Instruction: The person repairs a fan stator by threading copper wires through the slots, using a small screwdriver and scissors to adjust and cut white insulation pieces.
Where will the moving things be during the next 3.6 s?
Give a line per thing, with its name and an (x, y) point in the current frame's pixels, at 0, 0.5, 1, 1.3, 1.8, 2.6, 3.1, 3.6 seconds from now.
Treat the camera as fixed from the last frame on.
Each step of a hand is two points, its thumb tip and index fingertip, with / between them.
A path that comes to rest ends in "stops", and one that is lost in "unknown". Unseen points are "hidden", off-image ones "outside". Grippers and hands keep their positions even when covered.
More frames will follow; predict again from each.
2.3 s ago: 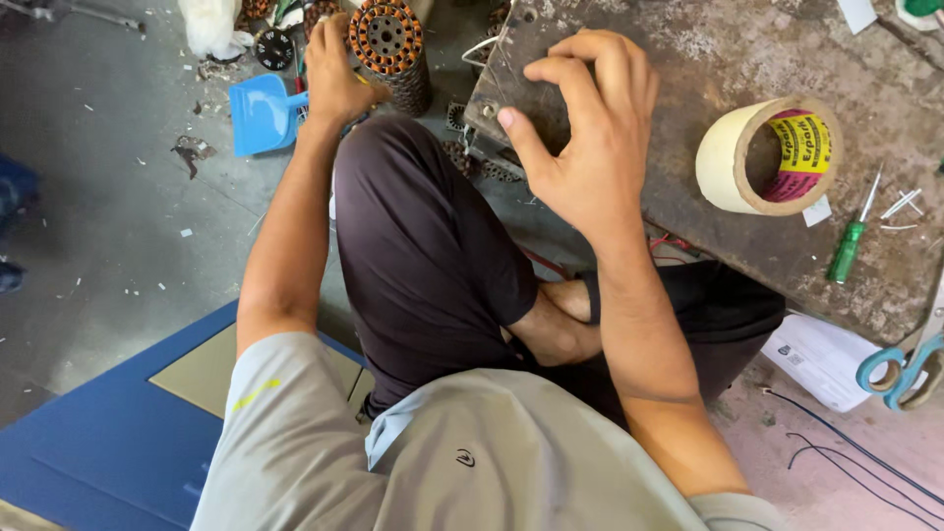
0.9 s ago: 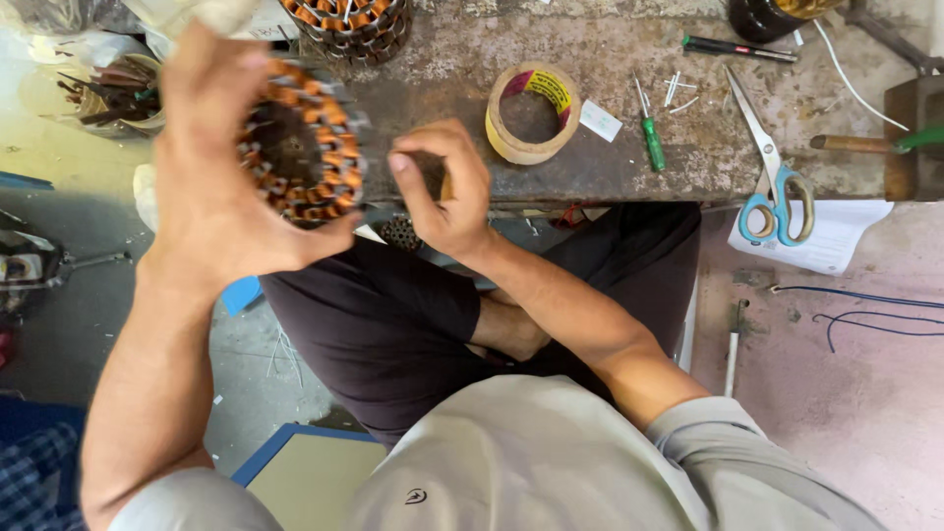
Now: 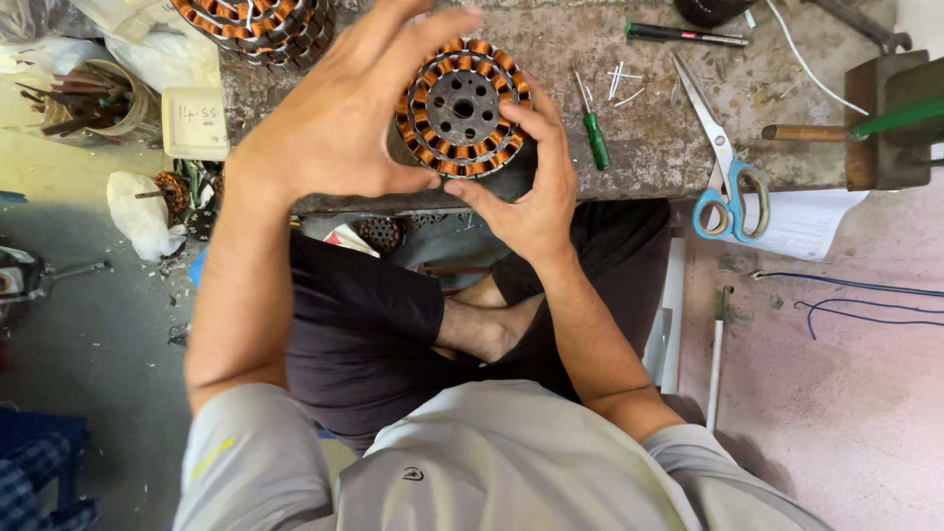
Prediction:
copper-wound fan stator: (463, 109) (462, 114) (433, 121) (432, 108) (441, 99) (426, 96) (413, 93) (427, 102)
left hand: (420, 177)/(457, 20) (451, 177)/(362, 42) (427, 182)/(359, 49) (442, 189)/(348, 41) (435, 176)/(378, 46) (431, 117)/(411, 105) (437, 133)/(371, 45) (439, 134)/(380, 56)
right hand: (445, 188)/(511, 106) (451, 193)/(553, 81) (421, 181)/(465, 110) (442, 185)/(438, 72) (450, 180)/(487, 63) (459, 131)/(459, 117) (510, 134)/(524, 131) (554, 102)/(583, 75)

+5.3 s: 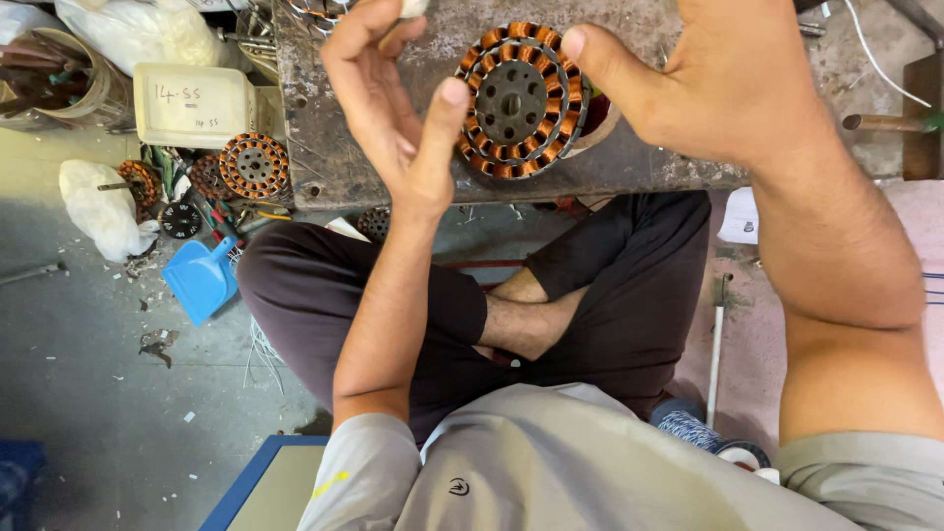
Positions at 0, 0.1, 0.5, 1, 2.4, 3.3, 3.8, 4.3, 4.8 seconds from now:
copper-wound fan stator: (516, 102) (516, 102) (525, 97) (536, 86) (539, 85) (534, 90) (490, 89) (481, 83) (488, 73)
left hand: (471, 85)/(400, 16) (446, 81)/(379, 22) (552, 87)/(544, 53) (555, 71)/(537, 70) (541, 85)/(530, 79) (557, 90)/(542, 83) (481, 103)/(461, 93) (456, 113)/(441, 49) (411, 141)/(471, 43)

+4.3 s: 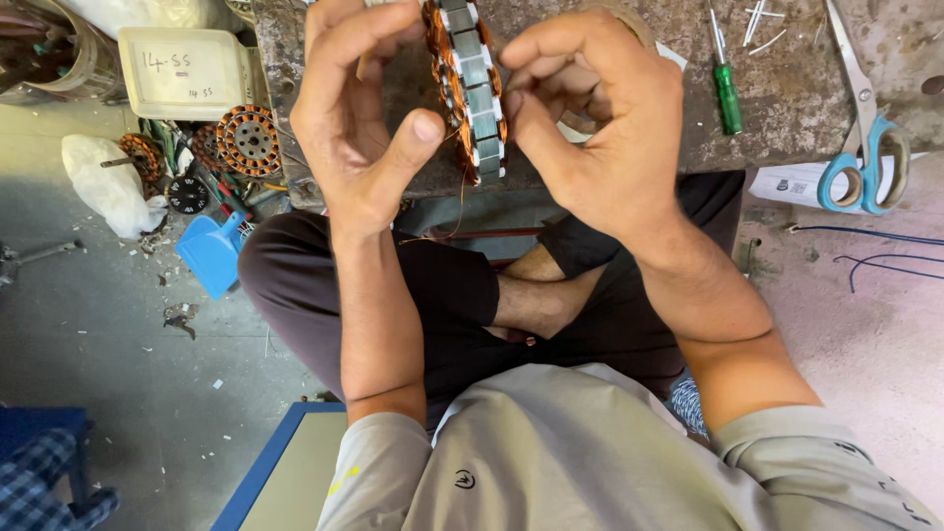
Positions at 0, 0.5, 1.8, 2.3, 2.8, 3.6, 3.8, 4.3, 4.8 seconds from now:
copper-wound fan stator: (469, 86) (473, 80) (475, 80) (454, 85) (480, 95) (474, 85) (477, 85) (488, 80) (488, 77)
left hand: (440, 125)/(423, 43) (383, 172)/(458, 34) (382, 149)/(463, 33) (351, 123)/(415, 37) (440, 139)/(434, 120) (458, 119)/(445, 104) (461, 120)/(448, 104) (445, 213)/(453, 53) (388, 183)/(463, 57)
right hand: (514, 91)/(518, 52) (531, 97)/(524, 91) (652, 72)/(663, 61) (651, 122)/(663, 118) (553, 165)/(560, 156) (516, 118)/(513, 102) (512, 114)/(508, 97) (523, 118)/(536, 79) (530, 106)/(578, 30)

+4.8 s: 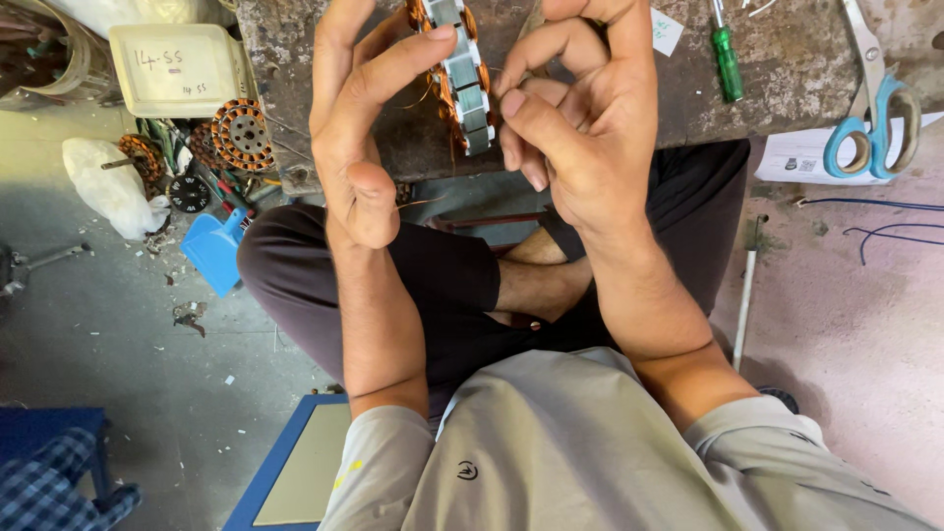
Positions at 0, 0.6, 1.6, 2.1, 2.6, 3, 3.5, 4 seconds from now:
copper-wound fan stator: (459, 63) (458, 67) (421, 33) (433, 49) stops
white insulation sleeve piece: hidden hidden hidden hidden hidden (679, 186) (653, 193) (655, 205)
left hand: (357, 184)/(435, 43) (365, 146)/(438, 48) (450, 92)/(347, 18) (443, 126)/(297, 46) (622, 214)/(629, 200) (660, 202)/(668, 182) (645, 204)/(649, 191) (650, 212)/(656, 201)
right hand: (511, 90)/(558, 5) (593, 103)/(606, 12) unknown

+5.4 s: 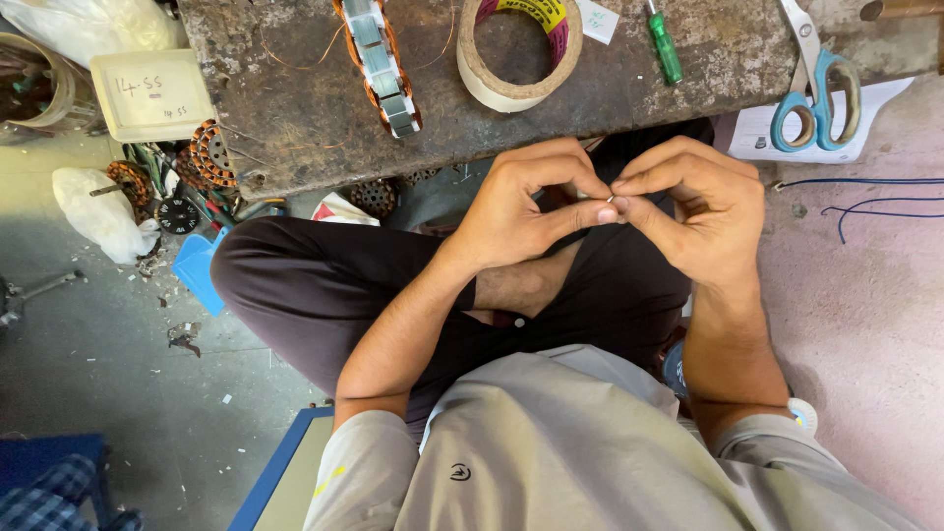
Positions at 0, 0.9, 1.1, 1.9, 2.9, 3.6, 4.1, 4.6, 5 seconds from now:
blue-handled scissors: (810, 53) (827, 53) (847, 116) (642, 223) (638, 220) (639, 210) (624, 209) (605, 221) (576, 235)
white insulation sleeve piece: (609, 199) (630, 180) (625, 175) (635, 184) (631, 184) (286, 115) (339, 100) (298, 169) (538, 223)
left hand: (614, 217)/(606, 203) (607, 191)/(606, 183) (602, 185)/(600, 179) (612, 187)/(609, 184) (612, 188)/(609, 189) (276, 125)/(247, 118) (328, 111)/(321, 99) (312, 158)/(292, 157) (532, 221)/(515, 205)
right hand: (617, 197)/(626, 184) (817, 115)/(845, 94) (778, 178)/(799, 144) (608, 310)/(608, 267) (602, 304)/(609, 263) (606, 279)/(611, 255) (596, 277)/(599, 251) (582, 306)/(584, 257) (557, 311)/(573, 252)

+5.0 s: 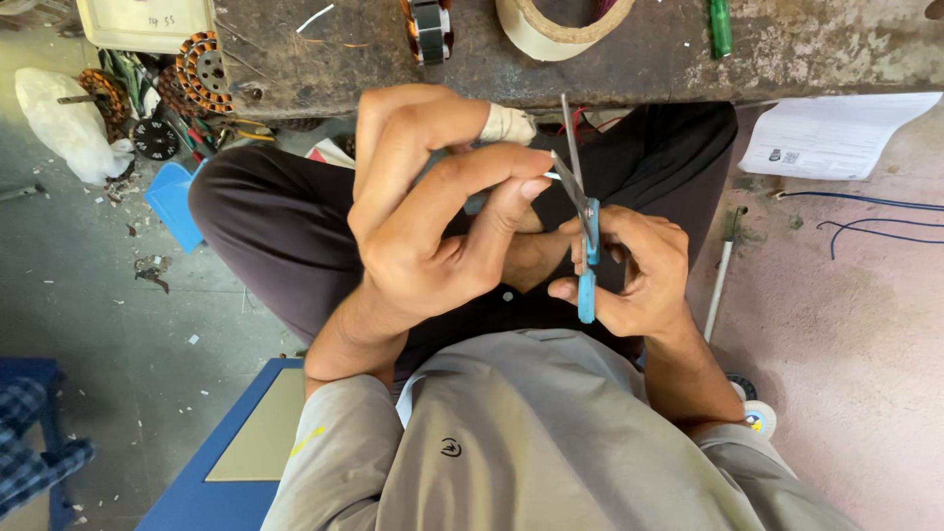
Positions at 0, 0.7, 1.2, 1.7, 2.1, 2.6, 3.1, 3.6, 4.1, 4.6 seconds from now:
copper-wound fan stator: (428, 22) (428, 22) (428, 22) (428, 22) (428, 22) (428, 22) (428, 22) outside stops
blue-handled scissors: (581, 204) (574, 206) (577, 211) (860, 64) (874, 41) (874, 41) hidden hidden hidden hidden
white insulation sleeve piece: (552, 176) (525, 177) (526, 177) (633, 219) (652, 199) (623, 125) outside outside outside outside
left hand: (543, 174)/(530, 150) (549, 173)/(543, 157) (549, 168)/(547, 155) (616, 222)/(626, 201) (625, 201)/(644, 181) (617, 148)/(614, 112) (371, 90)/(225, 12) (439, 49)/outside (450, 40)/outside (448, 29)/outside
right hand: (546, 285)/(571, 225) (544, 295)/(563, 236) (557, 279)/(574, 238) (826, 121)/(888, 98) (721, 178)/(749, 149) (626, 112)/(646, 96) outside outside outside outside

